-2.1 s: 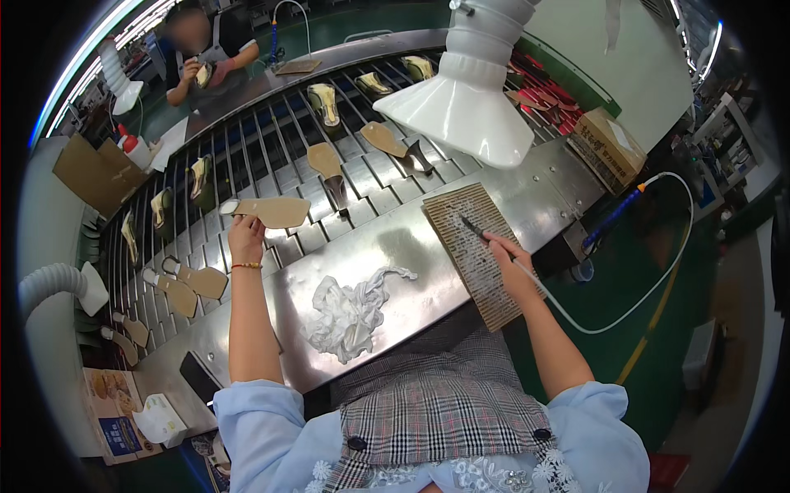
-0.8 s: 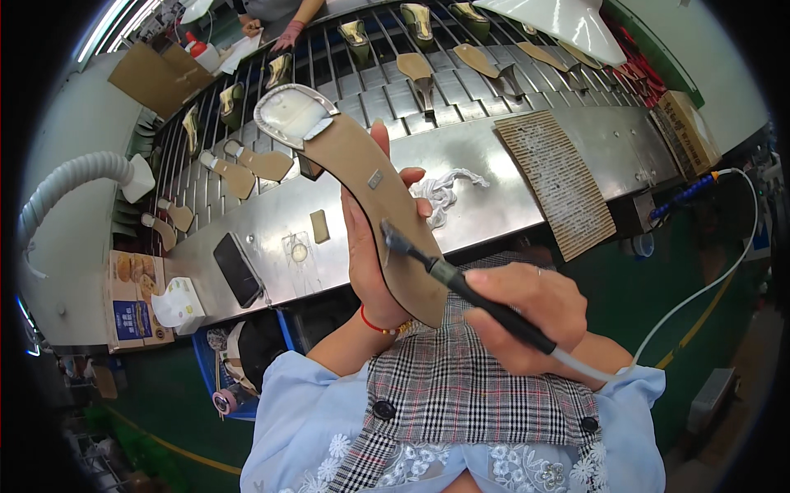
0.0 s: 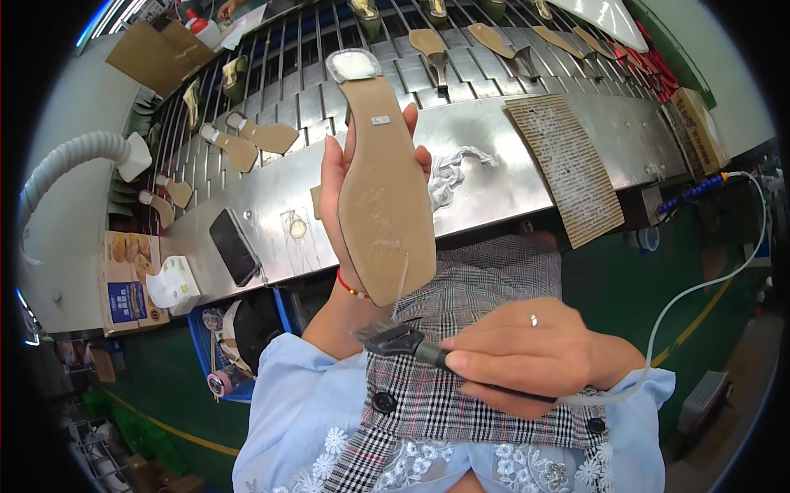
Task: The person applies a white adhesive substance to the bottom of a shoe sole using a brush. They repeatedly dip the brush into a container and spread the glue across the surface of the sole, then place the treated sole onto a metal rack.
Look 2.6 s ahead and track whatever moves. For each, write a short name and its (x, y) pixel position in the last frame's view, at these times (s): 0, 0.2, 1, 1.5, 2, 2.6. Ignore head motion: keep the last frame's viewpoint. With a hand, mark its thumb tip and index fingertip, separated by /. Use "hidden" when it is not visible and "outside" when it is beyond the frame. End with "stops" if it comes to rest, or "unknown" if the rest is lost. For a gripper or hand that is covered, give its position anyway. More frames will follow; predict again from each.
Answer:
black glue brush with hose: (444, 359) (440, 352) (480, 295) (519, 233) (546, 269) (554, 203)
tan high-heeled shoe sole: (383, 185) (388, 189) (401, 209) (402, 227) (409, 238) (385, 233)
left hand: (327, 143)/(384, 100) (341, 145)/(390, 109) (354, 148)/(443, 143) (334, 155)/(443, 150) (311, 171)/(437, 176) (350, 214)/(426, 198)
right hand: (468, 374)/(457, 357) (474, 359)/(459, 340) (515, 325)/(503, 301) (546, 266)/(535, 235) (583, 293)/(573, 254) (588, 226)/(573, 192)

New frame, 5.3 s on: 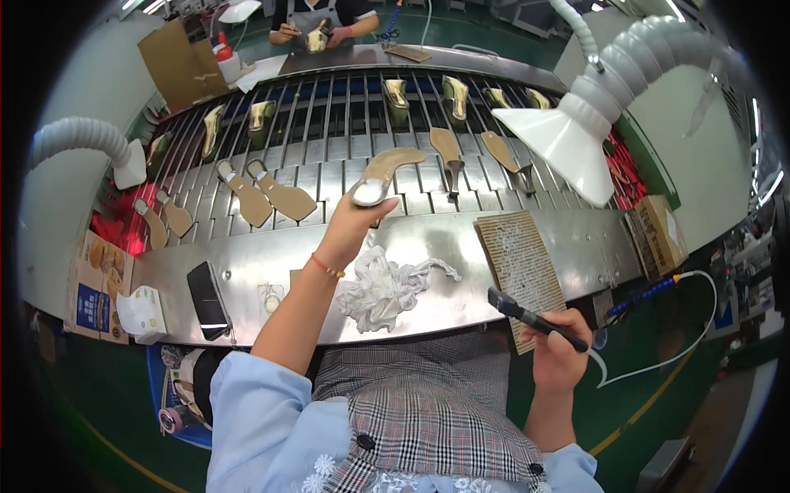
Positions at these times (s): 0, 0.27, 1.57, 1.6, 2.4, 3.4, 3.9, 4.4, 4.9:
black glue brush with hose: (533, 320) (518, 320) (461, 303) (451, 305) (378, 423) (394, 435) (411, 421) (435, 389) (466, 352)
tan high-heeled shoe sole: (385, 170) (366, 170) (381, 171) stops
tan high-heeled shoe sole: (284, 197) (284, 197) (349, 286) (355, 292) (334, 307) (354, 321) (353, 338) (354, 347) (351, 352)
left hand: (388, 208)/(386, 195) (377, 198)/(366, 195) (335, 251)/(369, 226) (342, 262)/(377, 237) (282, 275)/(315, 224) (330, 262)/(397, 261) (328, 269)/(408, 279) (310, 281)/(395, 288) (279, 291)/(374, 300)
right hand: (557, 338)/(549, 312) (538, 331)/(532, 313) (503, 304)/(481, 296) (489, 305)/(467, 296) (399, 440)/(392, 422) (428, 437)/(414, 429) (441, 432)/(426, 414) (464, 404)/(454, 380) (485, 395)/(482, 361)

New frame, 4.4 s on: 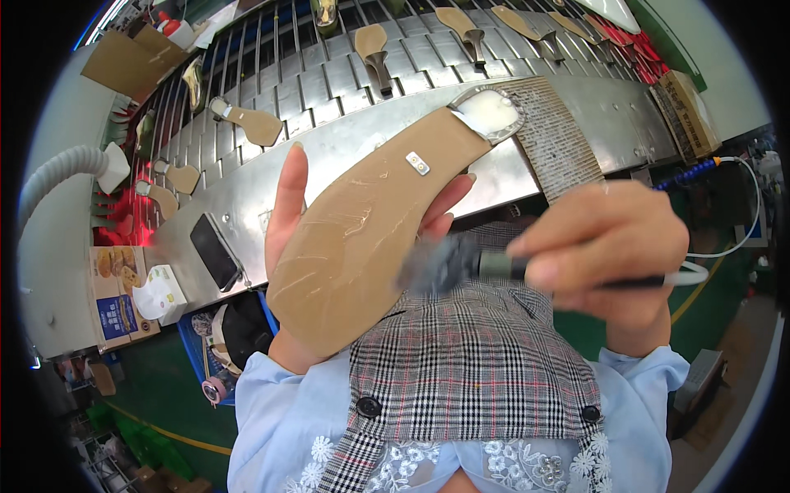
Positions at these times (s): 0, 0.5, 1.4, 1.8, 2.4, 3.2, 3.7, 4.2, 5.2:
black glue brush with hose: (506, 265) (539, 201) (460, 237) (440, 295) (463, 319) (515, 265) (553, 187) (540, 175) (413, 176)
tan high-heeled shoe sole: (373, 228) (374, 234) (357, 143) (384, 161) (408, 204) (404, 189) (327, 112) (305, 76) (305, 76)
tan high-heeled shoe sole: (253, 123) (253, 123) (253, 123) (253, 123) (253, 123) (253, 123) (253, 123) (264, 111) (344, 184)
left hand: (296, 156)/(415, 140) (260, 183)/(389, 160) (408, 248)/(404, 184) (418, 226)/(388, 189) (412, 275)/(401, 225) (383, 292)/(363, 208) (362, 144)/(351, 114) (300, 105)/(279, 104) (306, 169)/(329, 130)
right hand: (550, 283)/(535, 245) (575, 267)/(567, 212) (480, 271)/(483, 234) (473, 324)/(457, 292) (512, 332)/(484, 305) (537, 299)/(534, 267) (588, 217)/(573, 177) (562, 193)/(553, 167) (453, 167)/(429, 165)

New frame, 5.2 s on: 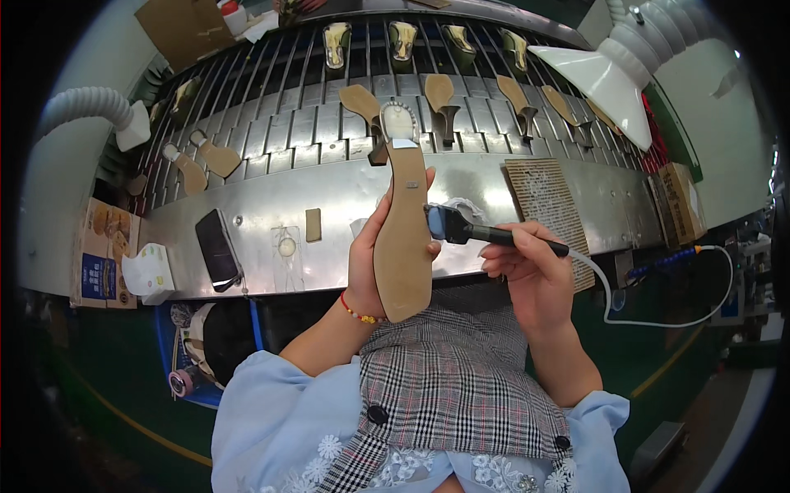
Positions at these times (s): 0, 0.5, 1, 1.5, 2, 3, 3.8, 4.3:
black glue brush with hose: (488, 234) (432, 349) (419, 378) (435, 381) (485, 314) (553, 295) (457, 347) (471, 318)
tan high-heeled shoe sole: (405, 222) (379, 210) (380, 217) (389, 235) (391, 256) (381, 286) (394, 193) (443, 242)
left hand: (382, 198)/(411, 169) (337, 182)/(365, 125) (339, 171)/(399, 145) (359, 175)/(430, 166) (353, 182)/(440, 192) (278, 210)/(413, 235) (422, 300)/(414, 238) (431, 308)/(427, 260)
right hand: (524, 235)/(502, 228) (452, 374)/(458, 349) (448, 388)/(443, 370) (470, 380)/(460, 364) (510, 350)/(506, 326) (580, 326)/(580, 289) (478, 359)/(483, 333) (492, 352)/(492, 322)

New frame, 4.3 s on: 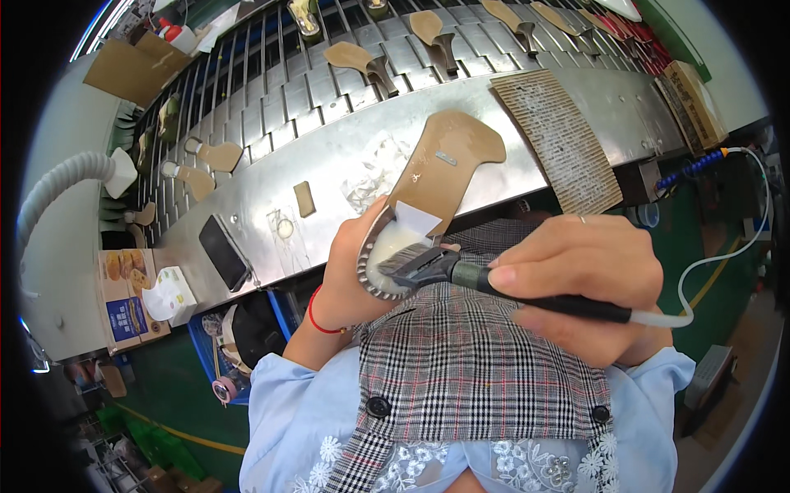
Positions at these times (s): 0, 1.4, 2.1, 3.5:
black glue brush with hose: (479, 277) (550, 200) (520, 179) (452, 193)
tan high-heeled shoe sole: (432, 185) (412, 161) (298, 77) (298, 77)
tan high-heeled shoe sole: (217, 154) (217, 154) (217, 154) (375, 221)
left hand: (442, 266)/(423, 210) (367, 267)/(373, 195) (277, 129)/(270, 126) (344, 202)/(379, 168)
right hand: (515, 317)/(506, 280) (575, 242)/(573, 196) (542, 195)/(536, 170) (494, 178)/(471, 186)

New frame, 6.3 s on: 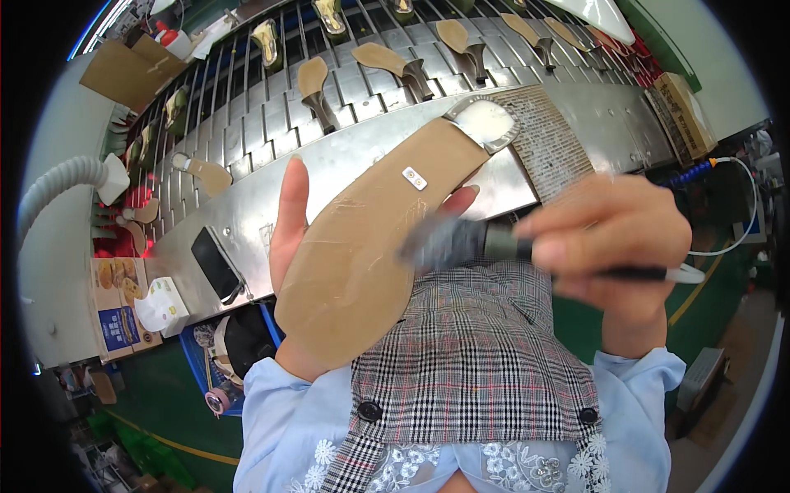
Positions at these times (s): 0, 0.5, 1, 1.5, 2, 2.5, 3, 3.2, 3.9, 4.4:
black glue brush with hose: (509, 244) (536, 217) (517, 210) (440, 302) (428, 292) (427, 328) (457, 290) (461, 276) (472, 228) (481, 206)
tan high-heeled shoe sole: (370, 234) (366, 245) (343, 228) (352, 154) (402, 207) (385, 225) (360, 234) (344, 234) (292, 86) (292, 86)
tan high-heeled shoe sole: (207, 174) (207, 174) (207, 174) (207, 174) (207, 174) (207, 174) (207, 174) (207, 174) (207, 174) (115, 178)
left hand: (296, 165)/(423, 150) (261, 190)/(397, 172) (312, 222)/(387, 196) (408, 248)/(378, 199) (396, 266)/(372, 201) (364, 287)/(340, 227) (314, 299)/(309, 222) (294, 295)/(300, 223) (260, 157)/(258, 153) (208, 149)/(209, 147)
right hand: (553, 295)/(537, 263) (579, 258)/(572, 213) (561, 223)/(546, 191) (459, 341)/(453, 312) (467, 347)/(437, 325) (466, 345)/(449, 324) (478, 333)/(467, 308) (482, 328)/(474, 300) (494, 259)/(492, 220) (513, 218)/(494, 194)

